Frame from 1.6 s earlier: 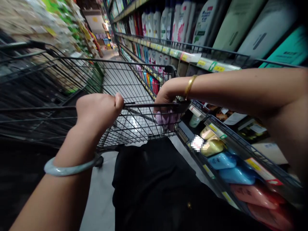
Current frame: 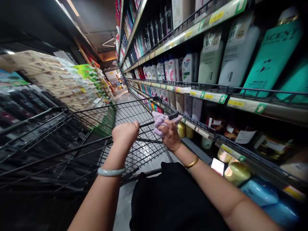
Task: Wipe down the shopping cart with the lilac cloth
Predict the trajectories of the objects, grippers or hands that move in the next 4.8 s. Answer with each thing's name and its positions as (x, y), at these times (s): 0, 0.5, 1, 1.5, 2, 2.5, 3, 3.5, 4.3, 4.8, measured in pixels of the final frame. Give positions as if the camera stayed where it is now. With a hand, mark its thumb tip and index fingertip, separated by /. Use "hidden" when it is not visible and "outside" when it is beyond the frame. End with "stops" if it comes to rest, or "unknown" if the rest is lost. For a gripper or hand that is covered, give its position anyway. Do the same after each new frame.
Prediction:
lilac cloth: (162, 123) (163, 116) (162, 119) (161, 129) (163, 127) (166, 126) (168, 125) (165, 125) (163, 127) (166, 126)
black wire shopping cart: (108, 138) (113, 139) (118, 141) (121, 139) (122, 139) (122, 141) (123, 143) stops
left hand: (135, 125)/(134, 129) (148, 121)/(137, 130) (150, 119)/(137, 127) (151, 116)/(138, 124) (152, 115)/(138, 124) (156, 117)/(143, 126) (159, 117)/(145, 126) (158, 117)/(145, 126) (151, 115)/(145, 123) (150, 115)/(145, 124)
right hand: (161, 132)/(158, 130) (162, 123)/(163, 118) (162, 124)/(165, 117) (161, 131)/(164, 124) unknown

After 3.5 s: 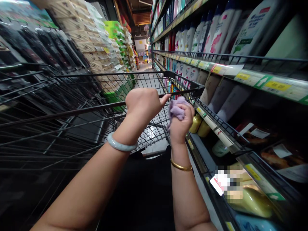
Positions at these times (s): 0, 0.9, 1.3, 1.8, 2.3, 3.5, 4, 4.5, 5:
lilac cloth: (177, 110) (174, 111) (177, 111) (168, 109) (172, 109) (178, 116) (179, 118) (184, 118) (179, 120)
left hand: (172, 94)/(151, 102) (163, 86)/(152, 99) (160, 87)/(152, 99) (159, 87)/(151, 99) (159, 87)/(152, 98) (159, 88)/(152, 100) (158, 87)/(152, 99) (159, 86)/(153, 98) (161, 85)/(154, 96)
right hand: (178, 113)/(177, 108) (174, 114)/(173, 109) (178, 115)/(178, 110) (171, 112)/(168, 108) (174, 113)/(173, 107) (178, 116)/(180, 111) (182, 116)/(186, 112) (184, 117)/(189, 112) (179, 117)/(184, 112)

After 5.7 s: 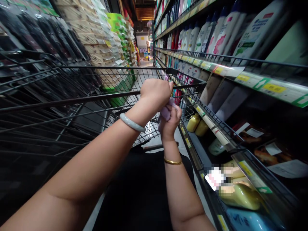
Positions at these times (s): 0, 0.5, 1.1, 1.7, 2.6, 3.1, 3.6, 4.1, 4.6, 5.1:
lilac cloth: (167, 110) (174, 113) (183, 118) (173, 117) (180, 120) (179, 120) (177, 119) (176, 117) (167, 109) (164, 95)
left hand: (171, 82)/(162, 90) (161, 83)/(149, 92) (159, 82)/(150, 92) stops
right hand: (165, 111)/(167, 107) (176, 114)/(178, 107) (183, 114)/(186, 111) (174, 114)/(177, 110) (182, 116)/(185, 112) (180, 118)/(183, 113) (179, 117)/(182, 112) (177, 116)/(179, 111) (165, 112)/(165, 106) (164, 99)/(161, 91)

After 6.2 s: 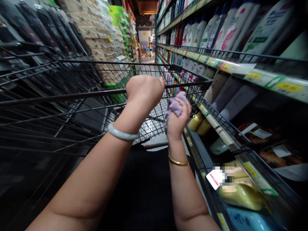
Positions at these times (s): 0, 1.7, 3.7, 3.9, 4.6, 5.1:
lilac cloth: (176, 107) (178, 116) hidden (174, 128) (167, 113) (154, 90)
black wire shopping cart: (119, 103) (119, 101) (118, 104) (118, 103) (118, 103) (113, 102)
left hand: (163, 76)/(155, 88) (169, 73)/(160, 84) (147, 76)/(131, 90) (147, 76)/(132, 90) (143, 76)/(133, 89) (140, 79)/(134, 92)
right hand: (175, 110)/(175, 100) (178, 115)/(181, 107) unknown

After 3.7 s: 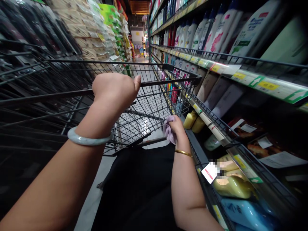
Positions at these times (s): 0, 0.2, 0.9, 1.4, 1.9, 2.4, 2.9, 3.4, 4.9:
lilac cloth: hidden (169, 127) (162, 112) (148, 90) (147, 93) (156, 98) (161, 102) (164, 108) (167, 114)
black wire shopping cart: (113, 104) (113, 103) (112, 104) (108, 102) (110, 100) (114, 99) (110, 102) (109, 101) (108, 100)
left hand: (141, 76)/(125, 90) (141, 76)/(126, 90) (138, 76)/(128, 89) (134, 79)/(129, 93) (139, 75)/(129, 91) (139, 74)/(130, 89) (141, 73)/(131, 88) (145, 72)/(133, 88) (152, 70)/(143, 83)

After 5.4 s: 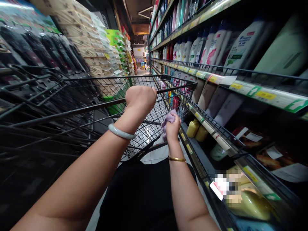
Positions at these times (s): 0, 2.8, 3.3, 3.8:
lilac cloth: (168, 121) hidden hidden (161, 107)
black wire shopping cart: (115, 114) (117, 111) (116, 104) (120, 102)
left hand: (154, 86)/(146, 96) (141, 90)/(129, 99) (153, 85)/(135, 95) (148, 85)/(138, 94)

